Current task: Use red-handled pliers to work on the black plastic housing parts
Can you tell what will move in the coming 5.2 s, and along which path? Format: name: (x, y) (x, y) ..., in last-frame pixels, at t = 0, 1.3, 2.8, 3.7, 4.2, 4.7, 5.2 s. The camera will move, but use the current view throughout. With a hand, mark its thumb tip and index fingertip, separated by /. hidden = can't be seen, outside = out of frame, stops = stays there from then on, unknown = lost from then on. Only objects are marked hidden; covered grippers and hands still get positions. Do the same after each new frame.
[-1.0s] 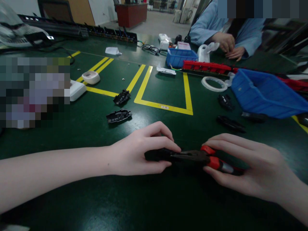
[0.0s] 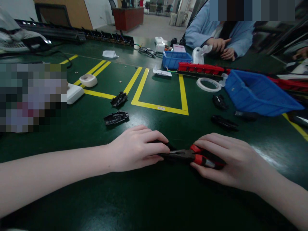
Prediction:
red-handled needle-nose pliers: (194, 156) (199, 147) (192, 147) (197, 145) (199, 145) (196, 146) (199, 144)
black plastic housing part: (165, 153) (163, 150) (160, 143) stops
left hand: (160, 155)/(168, 152) (162, 151)/(165, 152) (162, 145)/(163, 145) (161, 149)/(168, 143) (159, 145)/(165, 145) (161, 144)/(164, 146) (161, 149)/(168, 137)
right hand: (196, 161)/(194, 150) (198, 150)/(199, 136) (187, 155)/(192, 141) (191, 153)/(198, 142) (196, 148)/(201, 142) (192, 150)/(196, 142) (195, 147)/(199, 140)

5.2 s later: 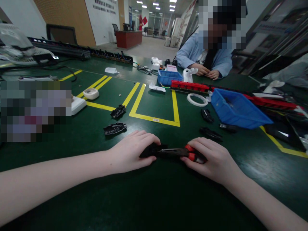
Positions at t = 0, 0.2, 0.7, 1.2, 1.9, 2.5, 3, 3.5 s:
left hand: (154, 158)/(160, 146) (154, 158)/(161, 144) (153, 161)/(163, 145) (151, 160)/(160, 146) (152, 161)/(156, 153) stops
right hand: (184, 156)/(187, 149) (184, 156)/(187, 150) (183, 159)/(186, 152) (183, 160)/(186, 154) (183, 160)/(186, 154) (179, 158)/(183, 154) stops

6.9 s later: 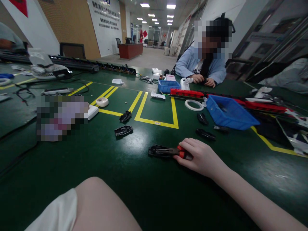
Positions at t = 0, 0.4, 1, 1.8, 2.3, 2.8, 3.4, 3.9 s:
red-handled needle-nose pliers: (179, 152) (177, 153) (181, 143) stops
black plastic housing part: (159, 151) (159, 151) (152, 150) (159, 152) (159, 154) (158, 155) (161, 158) (159, 161)
right hand: (176, 154)/(179, 152) (175, 155)/(179, 151) (178, 147)/(182, 141) (168, 157)/(164, 154) (168, 159)/(163, 155) (168, 161)/(162, 158) (171, 156)/(168, 156) (168, 158)/(166, 156)

